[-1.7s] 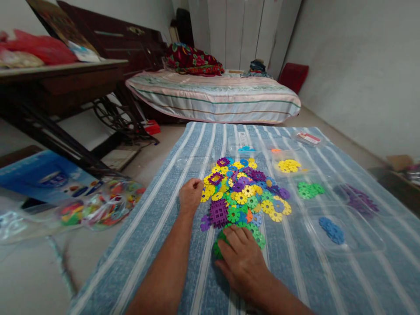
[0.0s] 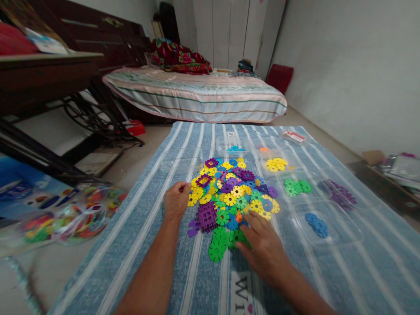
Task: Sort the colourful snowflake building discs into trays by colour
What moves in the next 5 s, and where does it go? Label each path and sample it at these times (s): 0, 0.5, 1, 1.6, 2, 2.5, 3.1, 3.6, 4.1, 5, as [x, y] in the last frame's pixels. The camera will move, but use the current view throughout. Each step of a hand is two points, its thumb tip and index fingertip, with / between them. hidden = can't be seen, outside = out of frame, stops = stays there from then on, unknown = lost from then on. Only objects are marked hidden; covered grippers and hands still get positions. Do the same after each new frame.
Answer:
green snowflake disc: hidden [235, 240] [307, 197] [308, 187] [308, 187] hidden hidden hidden hidden hidden
green snowflake disc: hidden hidden hidden hidden hidden hidden [218, 241] [300, 195] hidden hidden
purple square grid piece: [207, 216] [207, 216] [207, 216] [207, 216] [207, 216] [207, 216] [207, 216] [207, 216] [207, 216] [239, 204]
right hand: [240, 238]/[241, 228] [235, 245]/[233, 240] [294, 193]/[292, 187] [242, 244]/[242, 236] [259, 228]/[253, 229] [251, 226]/[249, 221] [216, 257]/[217, 247] [292, 193]/[290, 193] [235, 239]/[232, 238] [246, 215]/[238, 211]

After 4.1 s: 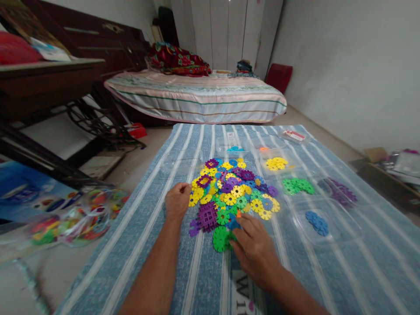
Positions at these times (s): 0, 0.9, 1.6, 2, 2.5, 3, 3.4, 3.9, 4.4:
purple square grid piece: [208, 216] [239, 203] hidden hidden hidden hidden hidden hidden hidden
purple solid square piece: hidden [206, 212] [206, 212] [206, 212] [223, 211] [333, 182] hidden hidden hidden
right hand: [235, 238]/[232, 236] [245, 213]/[238, 210] [273, 211]/[270, 209] [210, 220]/[207, 214] [230, 220]/[224, 219] [327, 181]/[327, 180] [240, 224]/[235, 223] [225, 222]/[222, 217] [250, 209]/[247, 212]

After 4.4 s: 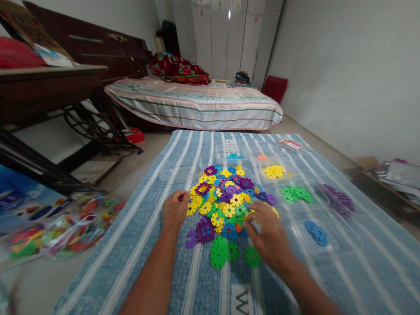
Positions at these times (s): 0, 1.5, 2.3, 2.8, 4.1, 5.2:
yellow snowflake disc: [217, 220] [271, 224] hidden hidden hidden hidden
right hand: [251, 219]/[248, 222] [264, 217]/[261, 218] [212, 264]/[216, 243] [218, 261]/[216, 258] [233, 239]/[232, 234] [226, 237]/[229, 226]

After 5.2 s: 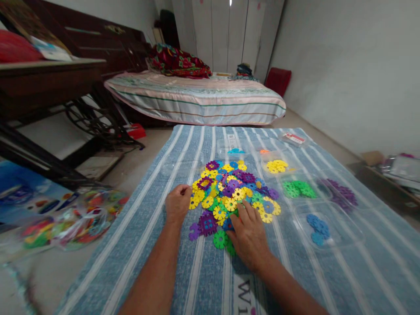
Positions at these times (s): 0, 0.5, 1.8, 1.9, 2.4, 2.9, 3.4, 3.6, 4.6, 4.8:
light blue snowflake disc: [318, 238] [318, 238] [313, 238] [313, 235] [255, 142] hidden hidden hidden hidden hidden
purple square frame piece: [207, 223] [207, 223] [207, 223] [207, 223] [207, 223] [207, 223] [207, 223] [203, 223] [358, 178] [354, 195]
right hand: [227, 230]/[230, 219] [234, 227]/[230, 226] [324, 236]/[319, 238] [325, 233]/[320, 237] [264, 145]/[264, 143] [254, 213]/[252, 217] [221, 242]/[218, 234] [204, 237]/[204, 225] [344, 176]/[348, 178] [307, 192]/[306, 191]

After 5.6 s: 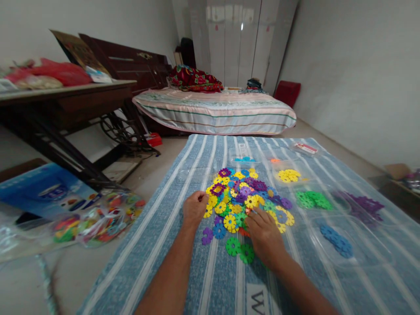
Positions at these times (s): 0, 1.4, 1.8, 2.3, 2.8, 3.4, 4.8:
yellow snowflake disc: hidden [249, 217] [257, 227] [298, 174] hidden hidden hidden
right hand: [249, 226]/[242, 221] [248, 226]/[246, 228] [255, 225]/[254, 231] [287, 173]/[286, 170] [252, 230]/[251, 223] [273, 225]/[270, 227] [241, 231]/[238, 228]

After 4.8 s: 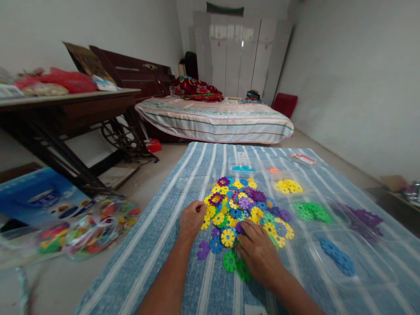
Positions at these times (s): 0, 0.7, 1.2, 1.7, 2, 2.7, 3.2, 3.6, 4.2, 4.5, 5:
green snowflake disc: hidden [254, 246] [265, 246] [329, 221] hidden hidden hidden hidden hidden hidden hidden
purple snowflake disc: [241, 227] [241, 227] [241, 227] [241, 227] [241, 227] [289, 219] hidden hidden hidden hidden hidden
right hand: [241, 244]/[237, 241] [261, 239]/[255, 240] [267, 238]/[264, 245] [314, 213]/[311, 210] [266, 245]/[261, 240] [286, 226]/[280, 224] [327, 214]/[326, 214] [247, 251]/[246, 241] [251, 248]/[247, 248] [285, 226]/[280, 225] [261, 247]/[259, 238]

